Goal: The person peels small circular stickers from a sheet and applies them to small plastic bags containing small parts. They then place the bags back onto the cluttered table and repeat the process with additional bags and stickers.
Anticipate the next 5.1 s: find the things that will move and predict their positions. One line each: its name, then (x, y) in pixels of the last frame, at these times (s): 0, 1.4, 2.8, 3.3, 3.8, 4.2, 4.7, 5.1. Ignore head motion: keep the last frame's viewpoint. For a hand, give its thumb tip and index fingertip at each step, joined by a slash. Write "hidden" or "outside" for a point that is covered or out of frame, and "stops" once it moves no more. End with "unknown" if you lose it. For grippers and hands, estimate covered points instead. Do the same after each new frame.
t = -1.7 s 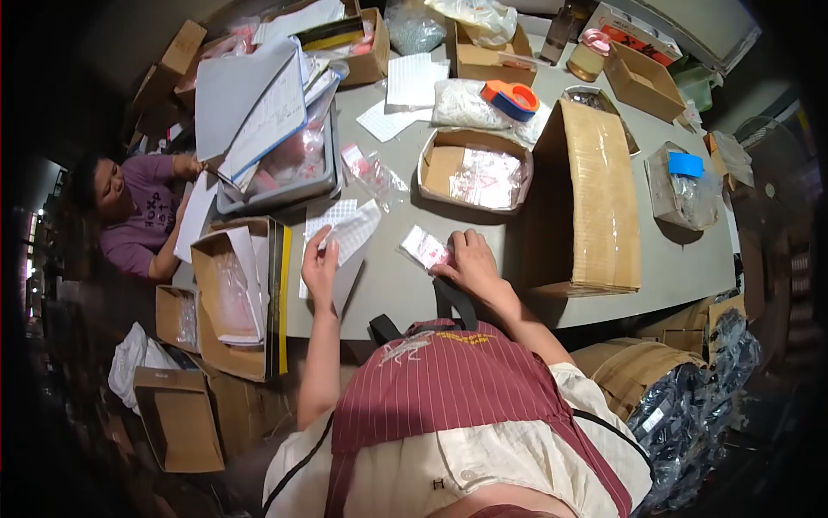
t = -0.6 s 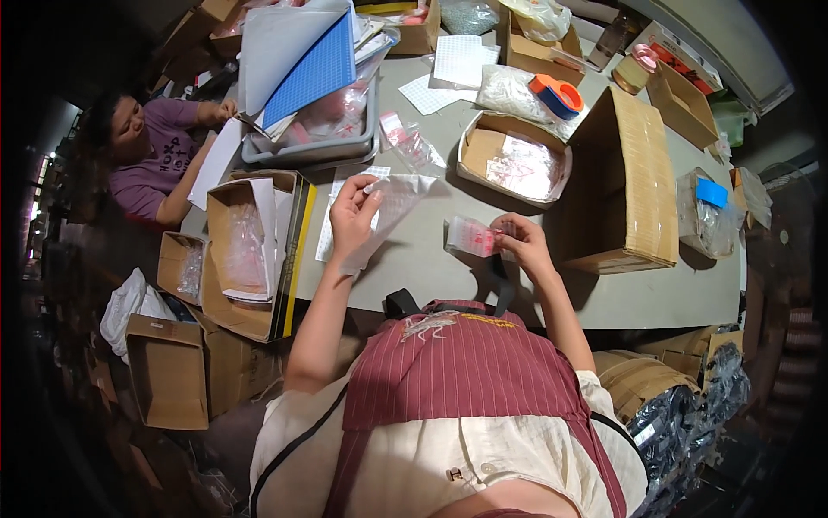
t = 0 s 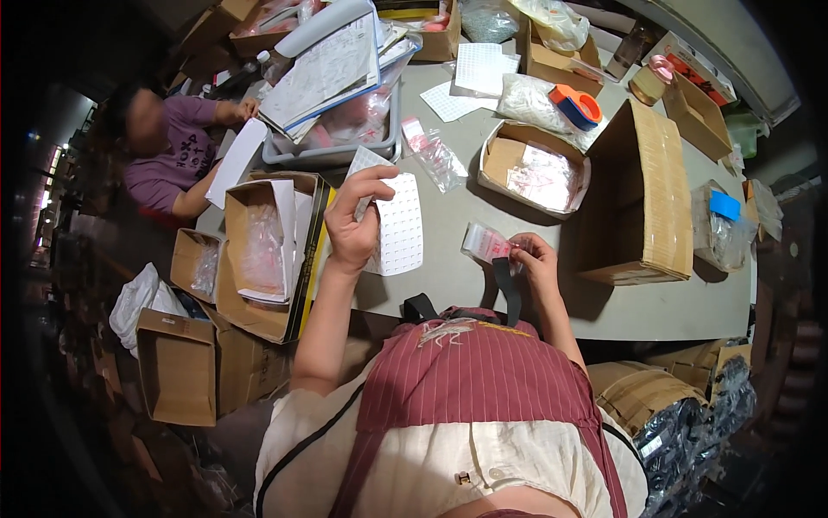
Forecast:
white sheet of round stickers: (369, 181) (421, 260) (440, 222) (383, 224) (424, 236) (412, 241) (416, 254) (419, 252)
stack of small red-striped zip bags: (488, 245) (485, 247) (473, 254) (499, 221) (485, 246) (479, 253) (484, 255) (479, 233)
clear plastic wrapper bag: (488, 245) (485, 247) (473, 254) (499, 221) (488, 246) (480, 251) (484, 253) (479, 231)
left hand: (372, 203)/(386, 191) (421, 215)/(422, 204) (420, 188)/(421, 193) (433, 195)/(462, 208) (485, 233)/(479, 238) (474, 231)/(467, 240) (481, 241)/(478, 264) (478, 229)/(474, 256)
right hand: (514, 251)/(511, 242) (508, 255)/(506, 245) (478, 237)/(478, 203) (497, 224)/(504, 187) (499, 245)/(500, 243) (481, 247)/(488, 253) (490, 245)/(494, 258) (493, 232)/(494, 226)

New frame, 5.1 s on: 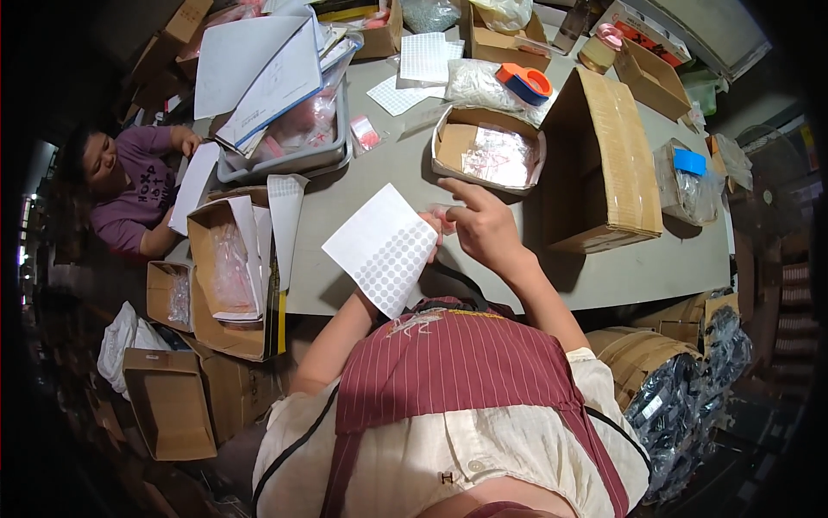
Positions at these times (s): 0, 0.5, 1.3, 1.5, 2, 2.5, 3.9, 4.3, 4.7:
white sheet of round stickers: (382, 249) (352, 244) (356, 242) (352, 243) (355, 248) (353, 245) (351, 244) (355, 244) (368, 244)
stack of small red-striped zip bags: (439, 221) (420, 196) (429, 206) (434, 202) (447, 204) (460, 205) (449, 197) (452, 197) (458, 203)
clear plastic wrapper bag: (439, 219) (418, 194) (428, 203) (436, 204) (449, 203) (459, 202) (448, 197) (452, 197) (458, 203)
left hand: (437, 217)/(437, 245) (403, 194)/(438, 221) (413, 179)/(427, 209) (400, 174)/(418, 213) (416, 172)/(442, 200) (422, 177)/(447, 199) (424, 187)/(412, 186) (435, 194)/(421, 196) (454, 208)/(441, 209)
right hand: (454, 218)/(453, 212) (461, 225)/(442, 206) (436, 226)/(424, 192) (449, 222)/(433, 199) (470, 219)/(448, 201) (467, 219)/(449, 197) (455, 217)/(450, 190) (461, 207)/(450, 196) (462, 210)/(452, 197)

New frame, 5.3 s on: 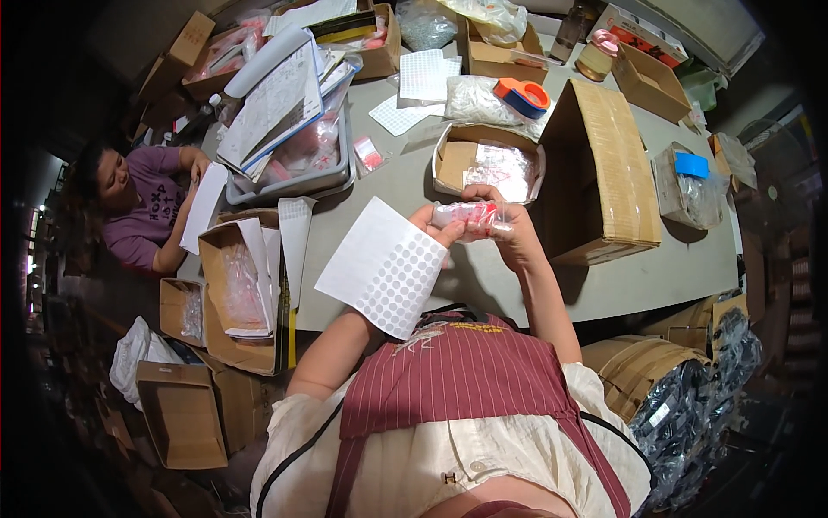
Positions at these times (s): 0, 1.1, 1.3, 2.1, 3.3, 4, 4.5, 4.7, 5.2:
white sheet of round stickers: (382, 267) (352, 272) (341, 286) (289, 296) (350, 285) (367, 285) (367, 271) (375, 266) (397, 285)
stack of small red-striped zip bags: (468, 218) (467, 217) (464, 217) (465, 220) (433, 240) (419, 236) (430, 226) stops
clear plastic wrapper bag: (468, 218) (460, 222) (434, 221) (314, 205) (380, 201) stops
left hand: (460, 220)/(454, 223) (430, 229)/(425, 245) (409, 230)/(405, 241) (306, 229)/(300, 227) (422, 251)/(416, 240) (404, 257)/(406, 239) (410, 245)/(414, 239) (413, 242)/(423, 228) (419, 256)/(432, 237)
right hand: (469, 227)/(463, 209) (483, 219)/(474, 195) (476, 221)/(465, 197) (470, 217)/(464, 214) (439, 239)/(431, 233) (440, 232)/(415, 231) (458, 244)/(434, 234) (459, 242)/(433, 233) (449, 247)/(435, 230)

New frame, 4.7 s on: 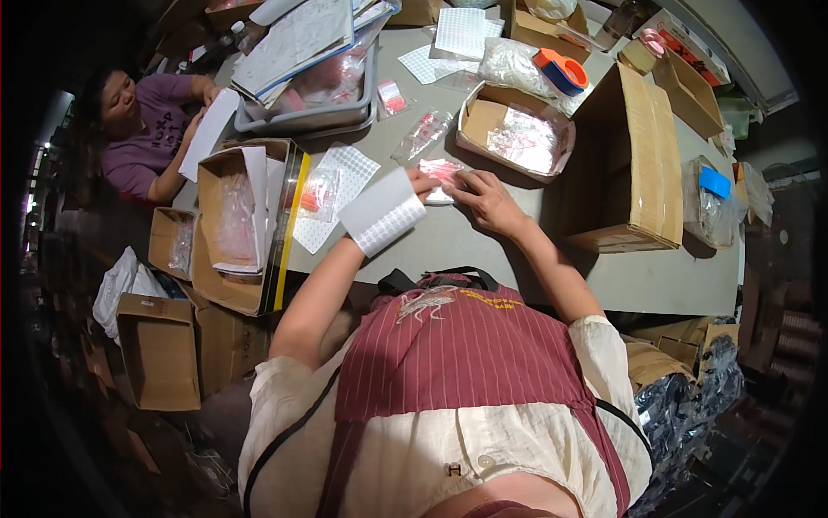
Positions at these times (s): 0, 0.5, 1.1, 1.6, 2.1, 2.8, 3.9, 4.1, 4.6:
white sheet of round stickers: (382, 212) (402, 235) (397, 229) (407, 233) (421, 247) (444, 237) (446, 248) stops
left hand: (426, 192)/(439, 180) (429, 209)/(446, 191) (435, 199)/(442, 187) (445, 213)/(446, 196) (446, 216)/(448, 192) (447, 201)/(451, 186) (443, 187)/(447, 187) (453, 200)/(452, 194) (456, 206)/(454, 188)
right hand: (473, 202)/(449, 188) (462, 205)/(451, 185) (461, 225)/(459, 216) (454, 217)/(445, 193) (451, 205)/(447, 225) (487, 222)/(481, 219) (473, 232)/(466, 209) (470, 226)/(465, 202) (466, 216)/(469, 202)

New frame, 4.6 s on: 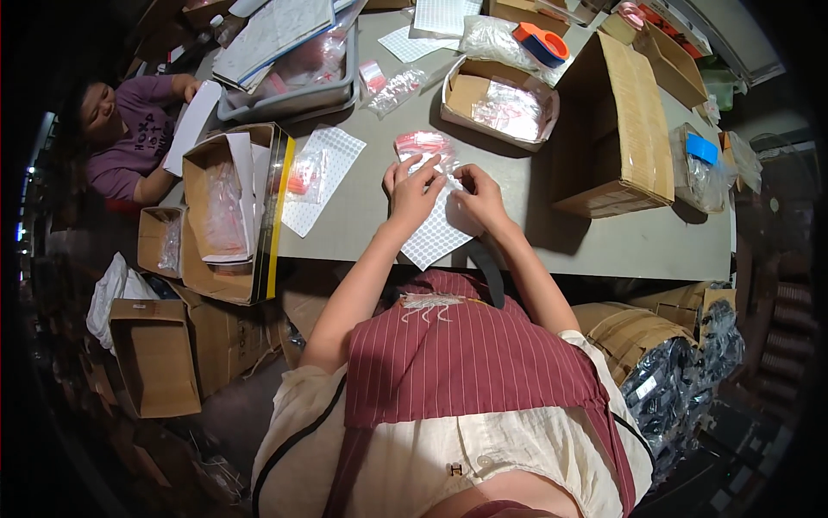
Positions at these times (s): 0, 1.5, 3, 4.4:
left hand: (444, 180)/(441, 163) (452, 193)/(453, 179) (453, 197)/(466, 189) (451, 199)/(461, 191)
right hand: (455, 190)/(457, 177) (468, 163)/(472, 160) (480, 173)/(492, 167) (479, 176)/(483, 163)

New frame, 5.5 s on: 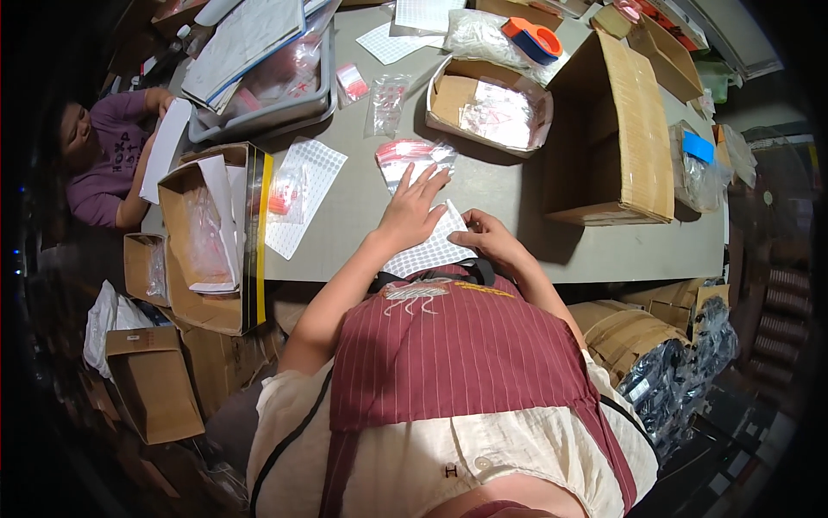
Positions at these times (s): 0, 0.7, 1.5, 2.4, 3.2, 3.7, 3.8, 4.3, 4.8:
white sheet of round stickers: (433, 243) (439, 218) (432, 207) (442, 206) (433, 215) stops
left hand: (442, 207)/(448, 183) (430, 184)/(435, 168) (442, 163)/(443, 167) (445, 173)/(445, 168) (445, 171)/(446, 167) (444, 182)/(445, 171) (444, 182)/(443, 172) (445, 176)/(443, 173) (446, 184)/(440, 177)
right hand: (451, 237)/(454, 229) (465, 201)/(461, 187) (467, 193)/(470, 180) (472, 178)/(475, 178) (470, 183)/(467, 182) (470, 183)/(475, 171) (472, 182)/(476, 172) (465, 195)/(470, 182) (456, 178)/(462, 171)

